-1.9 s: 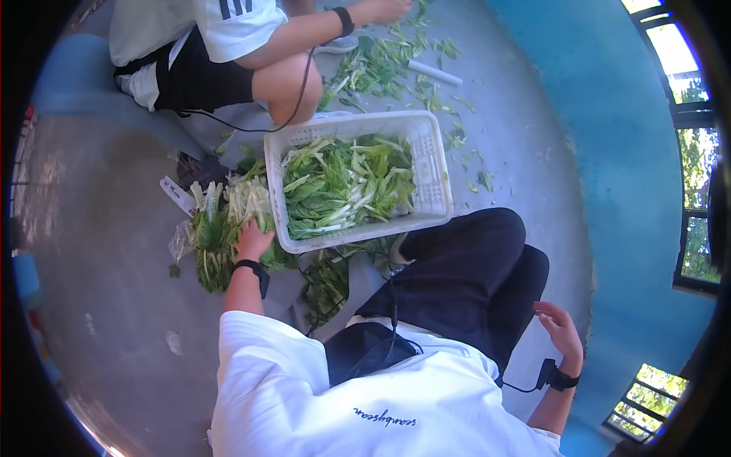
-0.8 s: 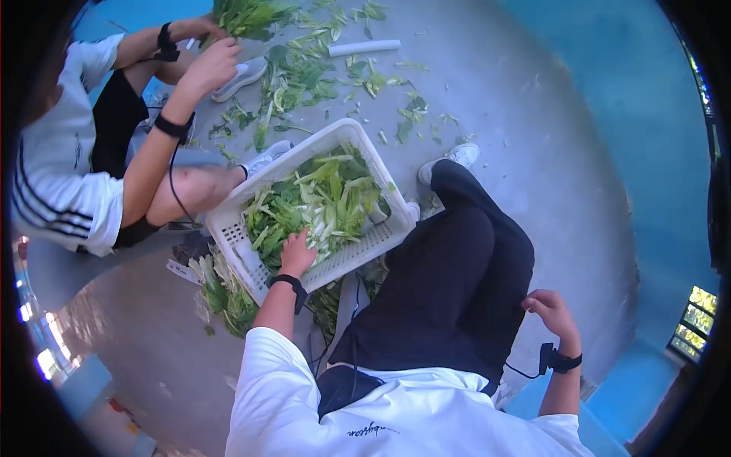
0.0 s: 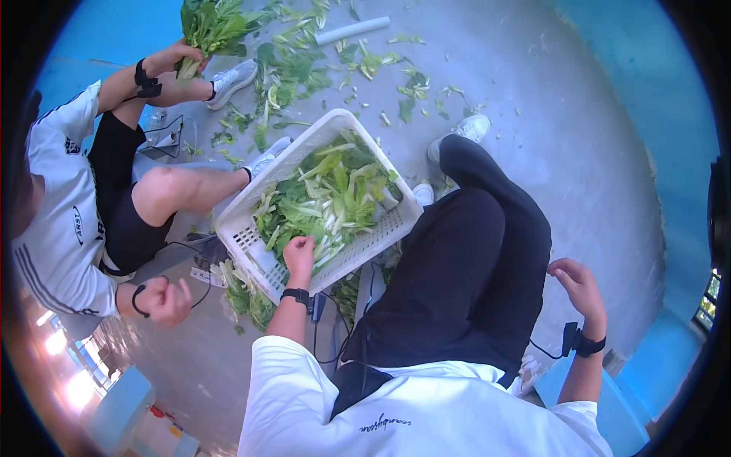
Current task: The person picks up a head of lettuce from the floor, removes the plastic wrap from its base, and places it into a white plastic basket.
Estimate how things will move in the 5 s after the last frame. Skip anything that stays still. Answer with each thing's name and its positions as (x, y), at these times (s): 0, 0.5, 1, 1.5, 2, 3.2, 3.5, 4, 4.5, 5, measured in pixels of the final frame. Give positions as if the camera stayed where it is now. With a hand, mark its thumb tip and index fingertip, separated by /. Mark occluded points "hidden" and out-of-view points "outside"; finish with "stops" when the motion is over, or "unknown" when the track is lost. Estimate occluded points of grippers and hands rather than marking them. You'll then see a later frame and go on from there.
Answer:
bunch of green lettuce leaves: (311, 238) (332, 265) (484, 349) (540, 274) (555, 253) (543, 313) (489, 360) (486, 349) (520, 317) (531, 263)
left hand: (311, 237)/(310, 242) (322, 273)/(312, 268) (438, 384)/(459, 373) (351, 256)/(350, 246) (337, 250)/(332, 237) (360, 247)/(363, 231) (468, 326)/(471, 311) (477, 354)/(499, 333) (348, 260)/(347, 251) (321, 253)/(321, 243)
right hand: (557, 271)/(552, 270) (538, 308)/(531, 305) (507, 320)/(487, 327) (551, 252)/(539, 251) (563, 240)/(553, 238) (559, 289)/(542, 287) (503, 347)/(496, 341) (500, 342)/(504, 327) (550, 292)/(540, 284) (558, 241)/(551, 238)

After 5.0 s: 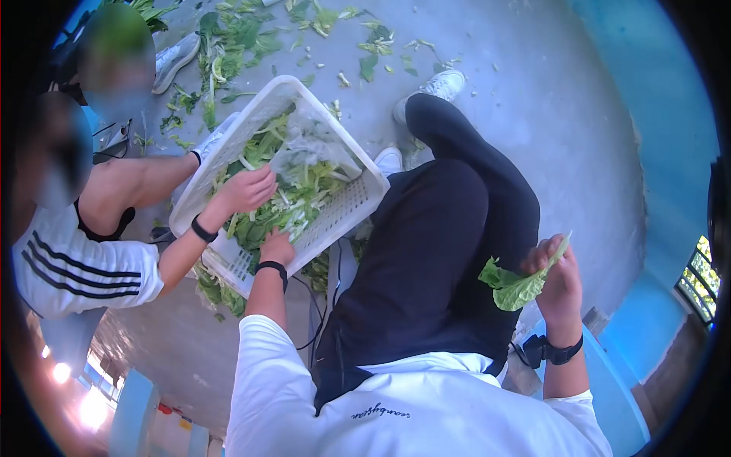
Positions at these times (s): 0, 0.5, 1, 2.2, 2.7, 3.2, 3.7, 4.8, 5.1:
bunch of green lettuce leaves: (525, 281) (520, 325) (477, 388) (511, 333) (526, 285) (514, 302) (507, 337) (506, 347) (526, 295)
left hand: (288, 246)/(287, 234) (290, 250)/(287, 245) (396, 363)/(410, 355) (276, 242)/(275, 234) (288, 231)/(281, 226) (279, 247)/(275, 238) (321, 261)/(322, 231) (388, 329)/(405, 302) (273, 216)/(264, 204)
right hand: (560, 258)/(551, 251) (555, 305)/(547, 295) (493, 380)/(484, 369) (565, 312)/(560, 285) (580, 258)/(574, 241) (567, 284)/(560, 260) (546, 316)/(533, 290) (568, 320)/(563, 278) (586, 264)/(578, 234)

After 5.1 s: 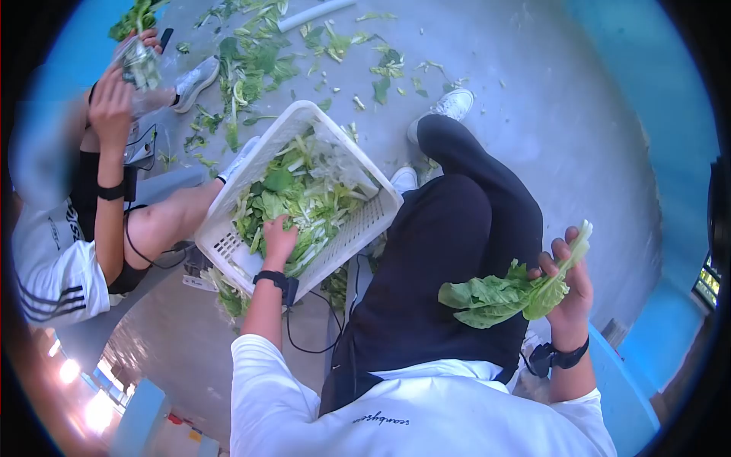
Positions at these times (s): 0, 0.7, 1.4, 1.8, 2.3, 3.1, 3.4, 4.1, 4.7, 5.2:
bunch of green lettuce leaves: (523, 290) (507, 328) (488, 389) (482, 397) (511, 400) (493, 388) (501, 331) (517, 259) (492, 372) (483, 371)
left hand: (293, 227)/(284, 215) (277, 225)/(272, 219) (443, 400)/(467, 397) (467, 397)/(476, 377) (471, 399)/(480, 382) (478, 399)/(484, 375) (382, 260)/(389, 251) (280, 223)/(278, 219) (318, 294)/(317, 274) (434, 386)/(453, 368)
right hand: (578, 259)/(570, 231) (560, 298)/(545, 272) (524, 384)/(511, 361) (507, 397)/(500, 379) (536, 409)/(545, 381) (517, 409)/(521, 377) (563, 328)/(563, 295) (574, 243)/(561, 220) (540, 356)/(521, 329) (521, 359)/(505, 336)

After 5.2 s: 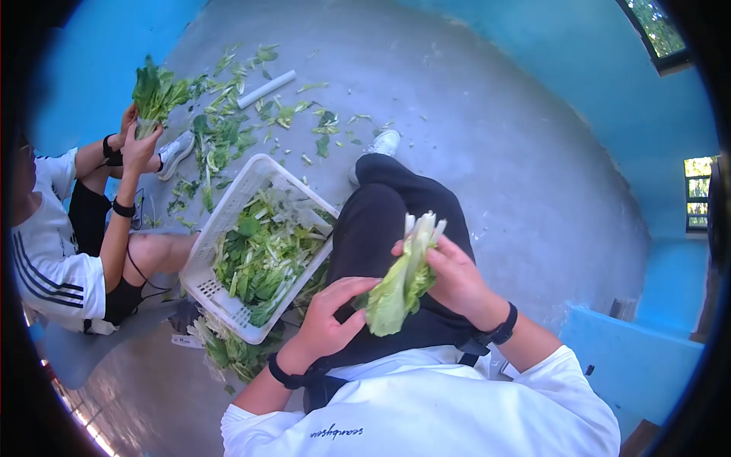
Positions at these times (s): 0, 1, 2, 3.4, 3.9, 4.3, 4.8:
bunch of green lettuce leaves: (404, 278) (419, 201) (439, 292) (410, 311) (417, 325) (418, 314) (388, 310)
left hand: (368, 309)/(377, 282) (273, 240)/(264, 232) (258, 272)/(251, 273) (363, 306)/(365, 276) (366, 300)/(359, 300) (338, 311)/(347, 289) (330, 278)/(317, 266)
right hand: (431, 251)/(407, 234) (449, 165)/(438, 161) (471, 249)/(449, 233) (437, 281)/(416, 262) (439, 303)/(415, 282) (442, 288)/(420, 266) (415, 274)/(393, 259)

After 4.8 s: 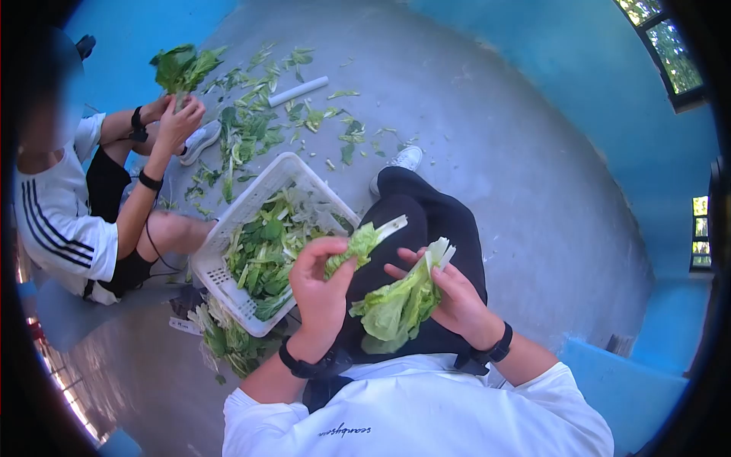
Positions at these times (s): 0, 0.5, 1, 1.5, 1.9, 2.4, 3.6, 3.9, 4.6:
bunch of green lettuce leaves: (407, 299) (422, 259) (433, 230) (440, 187) (444, 188) (452, 233) (406, 296) (428, 283) (442, 212)
left hand: (355, 264)/(346, 250) (407, 277)/(388, 222) (310, 220)/(305, 212) (292, 222)/(286, 210) (287, 213)/(284, 207) (273, 219)/(269, 218) (374, 280)/(383, 265) (298, 252)/(304, 245) (292, 237)/(291, 230)
right hand: (435, 267)/(416, 252) (434, 245)/(418, 221) (465, 189)/(449, 181) (464, 153)/(455, 152) (469, 155)/(458, 154) (481, 199)/(461, 194) (418, 281)/(399, 255) (456, 250)/(435, 223) (466, 178)/(450, 179)

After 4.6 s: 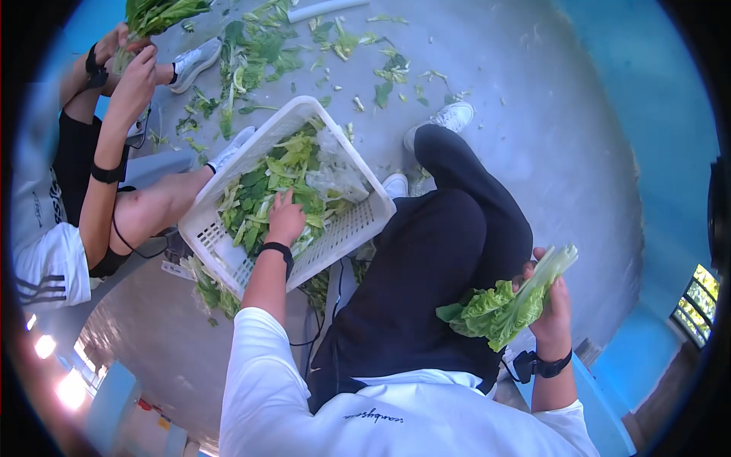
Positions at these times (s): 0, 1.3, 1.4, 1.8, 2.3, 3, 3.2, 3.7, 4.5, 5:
bunch of green lettuce leaves: (512, 303) (483, 416) (488, 411) (485, 429) (487, 424) (495, 410) (493, 407) (499, 394) (507, 384) (536, 318)
left hand: (299, 215)/(298, 203) (442, 418)/(453, 418) (440, 416)/(458, 415) (437, 434)/(454, 401) (473, 424)/(486, 379) (468, 410)/(491, 384) (465, 413)/(483, 383) (477, 404)/(496, 378) (453, 397)/(479, 359) (285, 239)/(270, 227)
right hand: (558, 279)/(533, 250) (526, 406)/(512, 393) (530, 403)/(517, 388) (510, 435)/(497, 426) (506, 438)/(492, 429) (515, 417)/(507, 392) (508, 412)/(515, 381) (515, 407)/(518, 358) (553, 359)/(556, 344) (578, 290)/(579, 277)

